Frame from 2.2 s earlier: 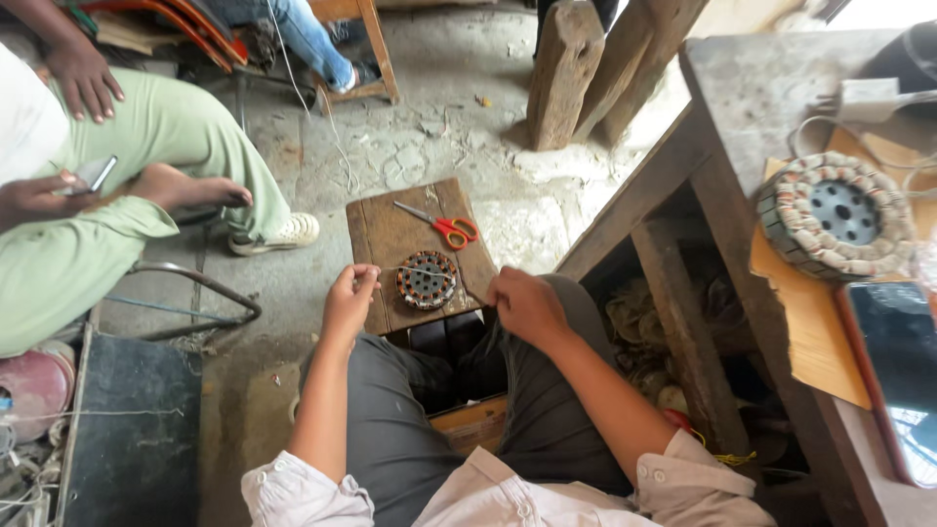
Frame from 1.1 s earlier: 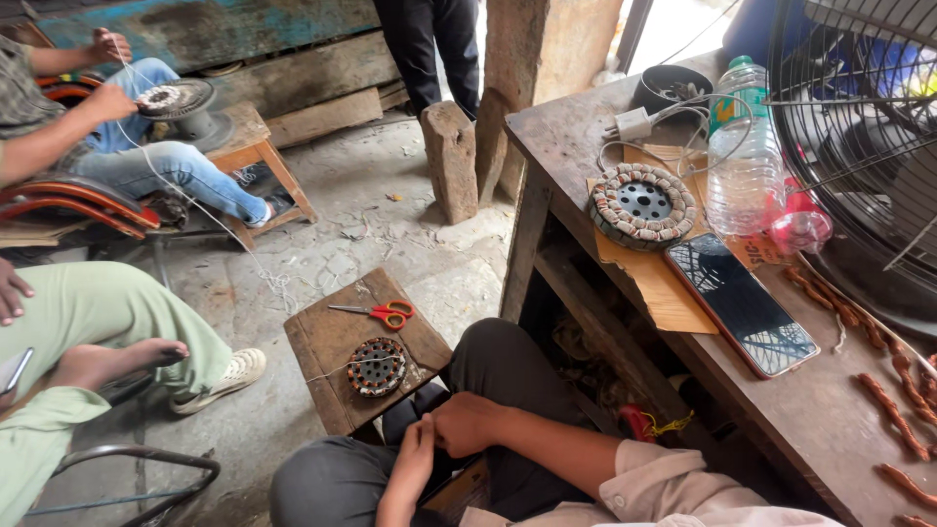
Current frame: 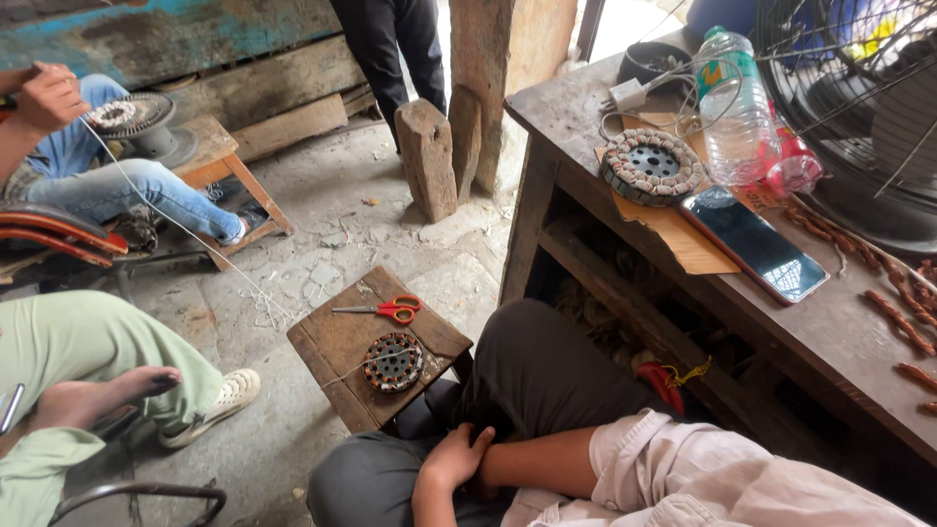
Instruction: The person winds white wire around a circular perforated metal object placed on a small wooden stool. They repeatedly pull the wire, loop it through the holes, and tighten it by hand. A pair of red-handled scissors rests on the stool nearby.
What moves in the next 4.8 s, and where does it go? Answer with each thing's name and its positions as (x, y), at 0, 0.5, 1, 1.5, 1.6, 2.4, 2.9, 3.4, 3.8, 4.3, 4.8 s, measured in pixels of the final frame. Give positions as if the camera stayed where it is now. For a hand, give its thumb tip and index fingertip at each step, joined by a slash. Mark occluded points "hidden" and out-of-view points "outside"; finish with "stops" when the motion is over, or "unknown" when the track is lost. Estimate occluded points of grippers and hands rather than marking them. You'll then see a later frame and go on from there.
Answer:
left hand: (493, 423)/(473, 426) (463, 421)/(460, 420) (395, 393)/(410, 366) (493, 439)/(526, 371) (507, 459)/(538, 377) (477, 370)/(459, 373) (427, 402)/(415, 389) (436, 384)/(426, 379) (440, 382)/(436, 387) (426, 378)/(418, 372) (414, 390)/(414, 381)
right hand: (482, 507)/(476, 504) (464, 514)/(456, 507) (428, 426)/(411, 412) (543, 399)/(464, 451) (549, 392)/(479, 460) (385, 335)/(415, 350) (379, 361)/(385, 377) (369, 354)/(374, 369) (365, 372)/(370, 379) (364, 364)/(369, 353) (368, 394)/(366, 369)

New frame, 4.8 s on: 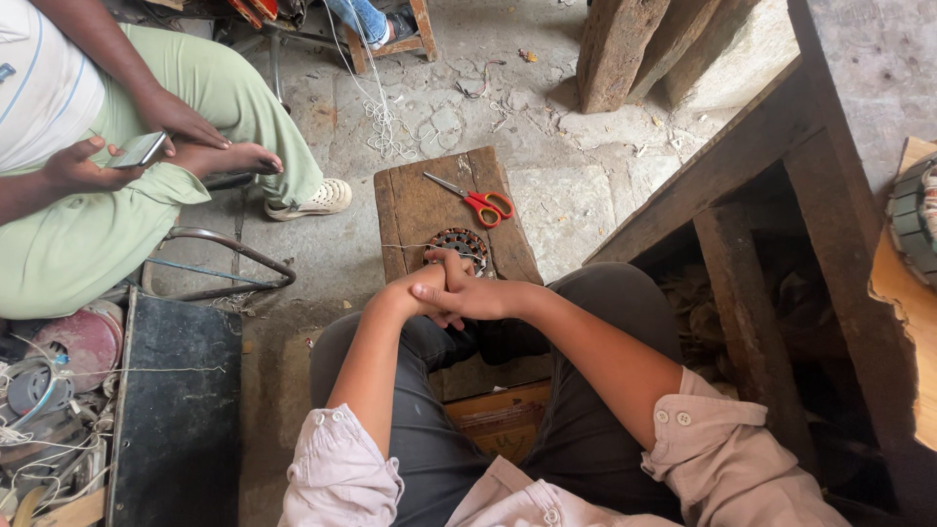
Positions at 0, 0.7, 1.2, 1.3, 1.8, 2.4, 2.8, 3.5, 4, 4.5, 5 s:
left hand: (467, 302)/(471, 291) (447, 308)/(453, 292) (449, 309)/(454, 294) (450, 308)/(453, 295) (452, 308)/(453, 296) (452, 309)/(450, 299) (453, 310)/(450, 301) (458, 309)/(451, 302) (460, 309)/(450, 303) (460, 303)/(447, 298) (460, 284)/(450, 281)
right hand: (416, 290)/(432, 255) (431, 318)/(439, 280) (430, 320)/(442, 285) (431, 319)/(441, 283) (431, 318)/(444, 284) (431, 321)/(442, 285) (431, 322)/(442, 286) (432, 322)/(442, 285) (432, 322)/(445, 287) (432, 317)/(441, 280) (455, 305)/(451, 259)

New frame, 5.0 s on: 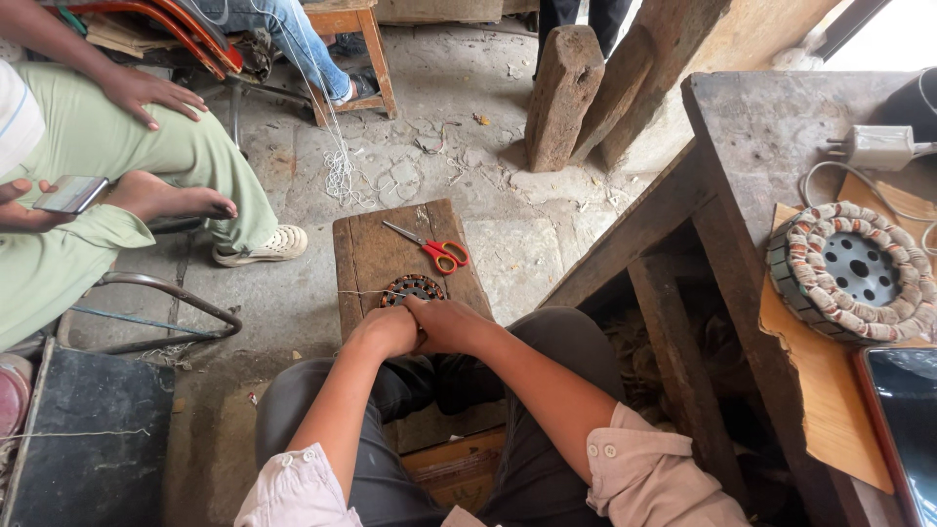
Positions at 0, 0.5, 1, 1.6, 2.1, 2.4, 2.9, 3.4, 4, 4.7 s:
white winding string: (373, 291) (373, 291) (373, 291) (373, 291) (373, 291) (373, 291) (373, 291) (338, 295) (344, 294) (366, 296)
left hand: (417, 334)/(407, 331) (435, 266)/(440, 226) (407, 289)/(450, 251) (422, 259)/(453, 254) (412, 252)/(452, 272) (421, 268)/(455, 302) (429, 299)/(431, 334) (410, 301)/(418, 301) (415, 303)/(424, 300) (440, 296)/(442, 294)
right hand: (412, 355)/(408, 308) (407, 288)/(395, 237) (416, 303)/(380, 295) (424, 257)/(380, 279) (421, 246)/(395, 288) (423, 266)/(398, 306) (418, 275)/(413, 341) (452, 297)/(454, 298) (439, 305)/(446, 302) (473, 316)/(472, 306)

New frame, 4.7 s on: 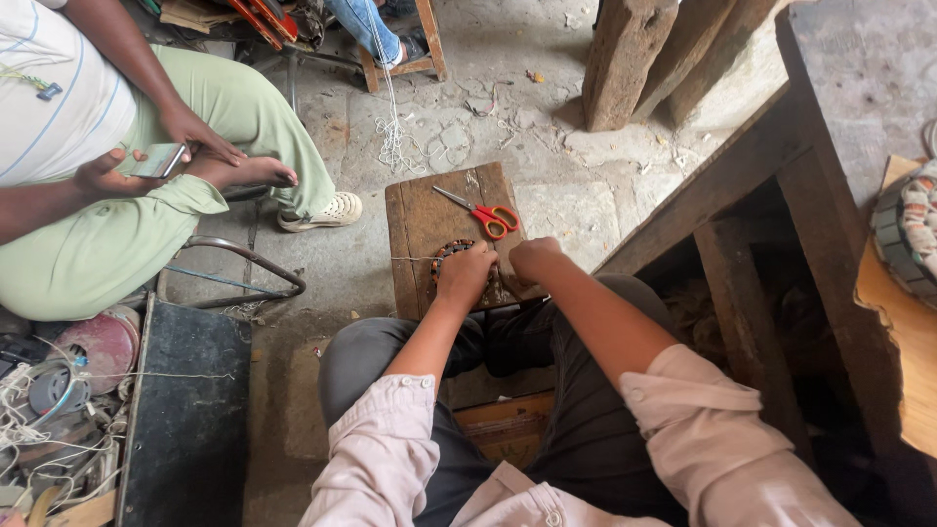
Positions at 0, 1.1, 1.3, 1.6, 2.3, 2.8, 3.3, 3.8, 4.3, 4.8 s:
white winding string: (422, 259) (479, 259) (438, 233) (425, 271) (412, 276) (420, 276) (418, 278) (413, 237) (434, 281) (456, 280)
left hand: (492, 261)/(494, 259) (493, 241)/(494, 243) (375, 190)/(384, 223) (281, 213)/(257, 226) (487, 273)/(485, 257) (488, 266)/(488, 258) (505, 246)/(486, 268) (323, 188)/(344, 201) (445, 232)/(436, 226) (464, 265)/(457, 255)
right hand: (525, 281)/(524, 271) (511, 284)/(500, 263) (517, 281)/(511, 269) (499, 267)/(504, 263) (488, 240)/(488, 237) (500, 247)/(503, 243) (499, 259)/(518, 252) (501, 268)/(504, 266) (496, 279)/(501, 270) (520, 280)/(518, 271)

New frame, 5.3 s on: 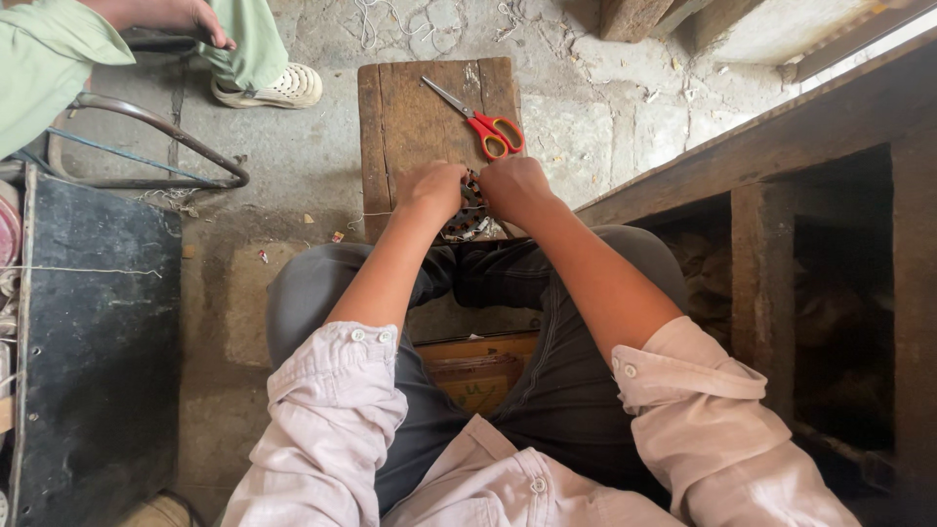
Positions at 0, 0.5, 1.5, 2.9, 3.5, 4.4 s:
white winding string: (384, 214) (400, 211) (470, 187) (399, 152) (417, 194) (399, 197)
left hand: (463, 203)/(467, 184) (490, 211)/(491, 194) (483, 138)/(478, 148) (313, 53)/(336, 73) (325, 87)/(251, 60) (475, 197)/(484, 194)
right hand: (496, 200)/(501, 195) (517, 172)/(518, 166) (497, 213)/(497, 205) (489, 132)/(488, 136) (498, 189)/(502, 190) (523, 177)/(530, 162)

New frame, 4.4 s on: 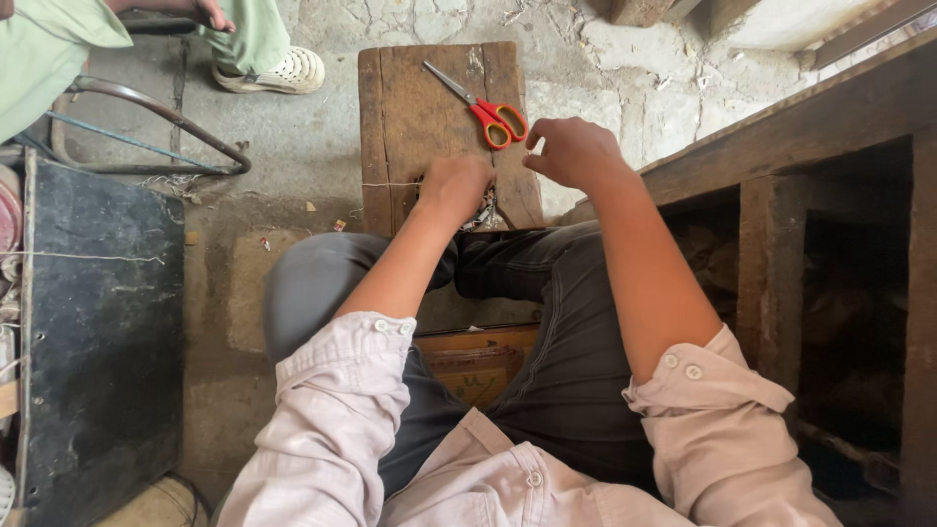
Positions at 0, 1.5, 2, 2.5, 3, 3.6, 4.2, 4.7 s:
white winding string: (400, 183) (396, 185) (401, 129) (420, 180) (394, 188) (468, 187) (396, 178) (471, 190)
left hand: (477, 184)/(487, 182) (514, 162)/(486, 185) (257, 20)/(291, 38) (339, 46)/(276, 33) (488, 197)/(490, 174) (482, 118)/(460, 166) (255, 52)/(213, 84) (454, 181)/(447, 164)
right hand: (526, 164)/(534, 149) (520, 176)/(533, 157) (515, 183)/(517, 185) (494, 201)/(501, 195) (535, 103)/(543, 107) (516, 153)/(528, 143) (500, 194)/(502, 187) (490, 110)/(495, 108)

